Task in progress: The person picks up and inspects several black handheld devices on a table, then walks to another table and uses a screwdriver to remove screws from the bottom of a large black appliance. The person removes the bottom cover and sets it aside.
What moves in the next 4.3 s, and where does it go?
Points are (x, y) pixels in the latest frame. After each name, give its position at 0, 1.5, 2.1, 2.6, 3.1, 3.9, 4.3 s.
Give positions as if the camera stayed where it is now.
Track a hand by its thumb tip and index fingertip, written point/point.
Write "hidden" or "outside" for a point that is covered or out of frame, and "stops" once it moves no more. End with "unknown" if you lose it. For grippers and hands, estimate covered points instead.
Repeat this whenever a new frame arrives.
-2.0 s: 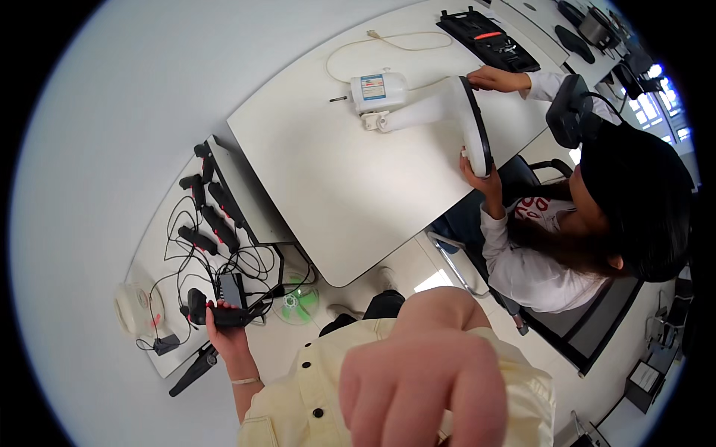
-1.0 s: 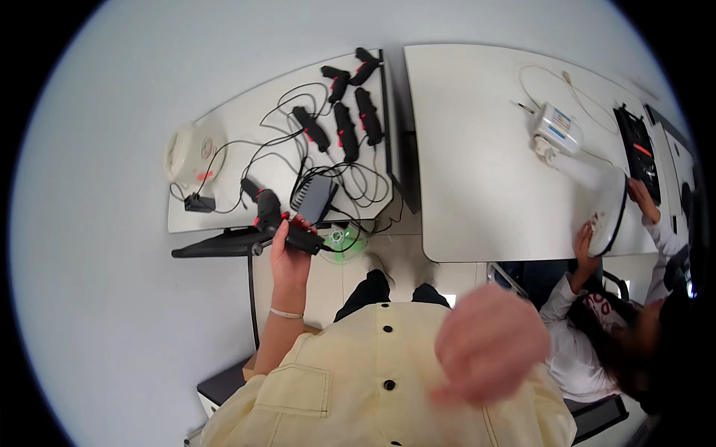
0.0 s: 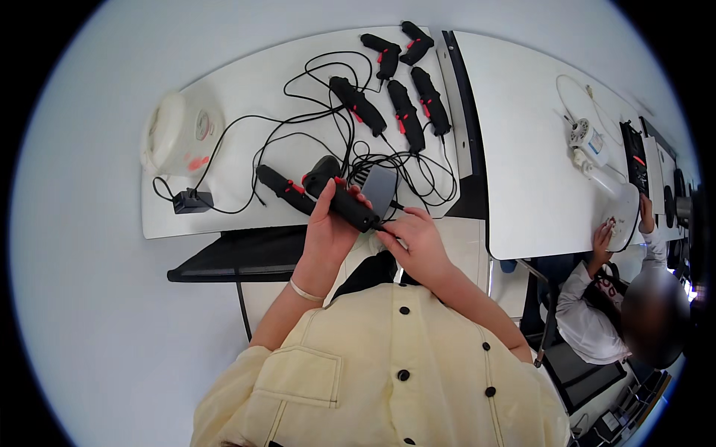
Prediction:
black and red pistol-grip electric screwdriver: (337, 197) (335, 182) (330, 183) (326, 179) (325, 179) (328, 181) (326, 185)
left hand: (329, 183)/(343, 183) (340, 178)/(344, 174) (329, 179)/(337, 172) (323, 172)/(333, 168) (323, 176)/(331, 169) (332, 181)/(337, 174) (332, 184)/(336, 178)
right hand: (381, 236)/(387, 233) (425, 107)/(434, 112) (420, 100)/(418, 109) (418, 101)/(418, 110) (414, 103)/(424, 109) (418, 111)/(436, 102) (408, 118)/(424, 103)

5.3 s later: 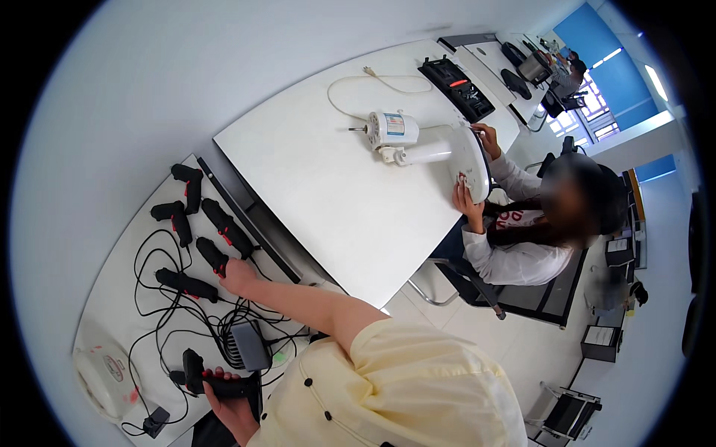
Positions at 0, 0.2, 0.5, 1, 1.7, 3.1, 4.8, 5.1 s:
left hand: (204, 383)/(207, 372) (204, 384)/(208, 372) (205, 385)/(208, 375) (204, 387)/(206, 375) (210, 383)/(210, 371) (221, 386)/(217, 377) stops
right hand: (221, 281)/(231, 271) (216, 283)/(227, 270) (217, 279)/(228, 269) (217, 279)/(228, 268) (223, 283)/(233, 268) (191, 192)/(209, 162) (193, 188)/(209, 169) (190, 190)/(209, 168)

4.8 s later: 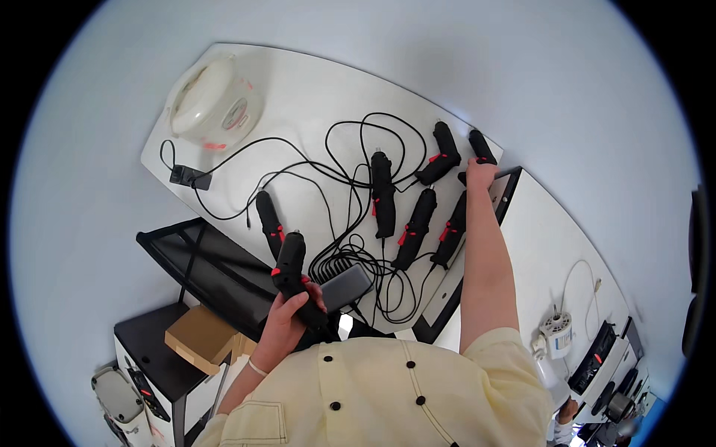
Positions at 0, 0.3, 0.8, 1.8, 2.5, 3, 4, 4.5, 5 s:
black and red pistol-grip electric screwdriver: (292, 282) (289, 282) (293, 278) (228, 299) (193, 305) (195, 306) (212, 301) (206, 288) (233, 257)
black USB charging cable: (292, 172) (292, 172) (292, 172) (292, 172) (292, 172) (292, 172) (292, 172) (305, 168) (315, 203)
left hand: (305, 296)/(308, 281) (305, 296)/(306, 282) (307, 292)/(311, 279) (243, 314)/(243, 285) (202, 317)/(207, 288) (196, 320)/(208, 287) (217, 312)/(229, 286) (211, 295)/(224, 276) (235, 255)/(247, 243)
right hand: (467, 157)/(488, 167) (465, 155)/(489, 167) (438, 149)/(465, 159) (428, 155)/(468, 150) (437, 155)/(465, 159) (438, 156)/(468, 156) (335, 184)/(332, 175) (322, 185)/(326, 182) (319, 224)/(317, 218)

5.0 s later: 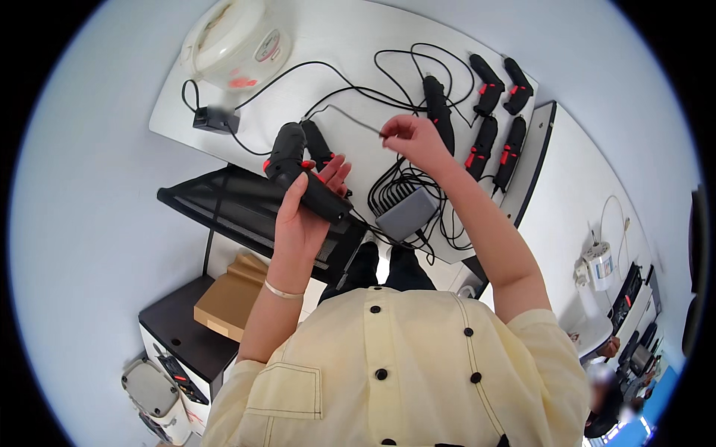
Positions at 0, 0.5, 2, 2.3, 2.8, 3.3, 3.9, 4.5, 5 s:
black and red pistol-grip electric screwdriver: (298, 179) (341, 161) (333, 161) (334, 167) (350, 127) (364, 120) (361, 115) (358, 116) (369, 113)
black USB charging cable: (369, 127) (398, 182) (524, 229) (510, 219) (519, 207) (545, 199) (565, 210) (527, 229) (529, 226)
left hand: (302, 174)/(313, 161) (337, 160)/(355, 151) (327, 152)/(344, 146) (348, 170)/(350, 154) (377, 132)/(357, 129) (389, 131)/(361, 130) (384, 130)/(353, 125) (373, 135)/(346, 124) (472, 121)/(477, 100)
right hand: (386, 143)/(382, 137) (395, 166)/(388, 169) (496, 209)/(477, 187) (491, 206)/(474, 188) (509, 200)/(495, 186) (532, 207)/(521, 193) (546, 223)/(537, 208) (505, 242)/(494, 235) (504, 240)/(495, 232)

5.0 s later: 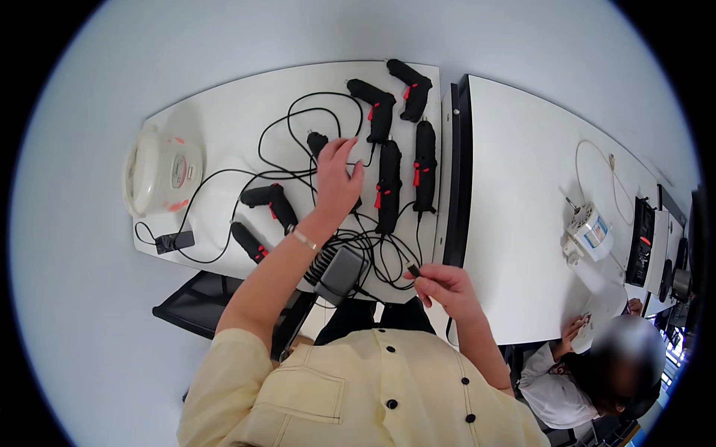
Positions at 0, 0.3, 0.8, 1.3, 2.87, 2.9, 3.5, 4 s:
black and red pistol-grip electric screwdriver: (415, 87) (415, 87) (413, 82) (358, 156) (295, 302) (296, 302) (294, 310) (287, 313)
black USB charging cable: (416, 274) (428, 273) (426, 277) (425, 241) (334, 338) (334, 339) (342, 338) (339, 333)
left hand: (361, 162)/(355, 138) (420, 109)/(405, 100) (425, 88)/(410, 87) (347, 136)/(363, 135) (278, 279)/(297, 277) (279, 279)/(297, 277) (284, 290)/(298, 289) (281, 296)/(298, 291)
right hand: (419, 282)/(408, 276) (430, 281)/(418, 277) (430, 284)/(418, 279) (420, 248)/(423, 240) (329, 341)/(340, 345) (329, 341)/(339, 346) (335, 342)/(342, 346) (334, 336)/(338, 340)

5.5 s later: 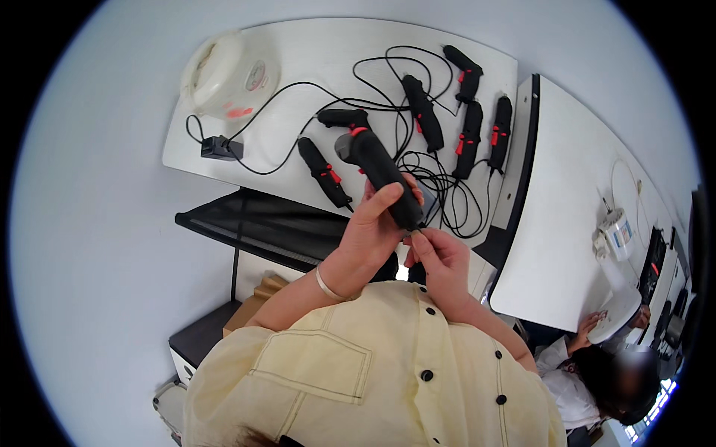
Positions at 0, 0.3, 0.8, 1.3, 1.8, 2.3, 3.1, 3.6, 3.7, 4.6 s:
black and red pistol-grip electric screwdriver: (376, 168) (364, 145) (318, 71) (327, 55) (328, 62) (325, 63) (327, 63) (334, 58) stops
black USB charging cable: (417, 235) (412, 221) (406, 224) (430, 228) (441, 239) (447, 222) (449, 220) (446, 208) (444, 205) hidden
left hand: (397, 187)/(398, 171) (396, 161)/(384, 151) (342, 82)/(334, 84) (343, 68)/(331, 70) (342, 66)/(330, 71) (341, 70)/(321, 70) (327, 60)/(310, 53) (396, 122)/(400, 109) (406, 150)/(413, 134) (368, 237)/(368, 219)
right hand: (415, 235)/(404, 241) (419, 222)/(417, 214) (429, 226)/(427, 218) (449, 236)/(448, 228) (461, 243)/(461, 237) (463, 242)/(463, 236) (454, 233)/(452, 230) (450, 220)/(447, 218) (453, 214)/(450, 212) (457, 81)/(471, 90)

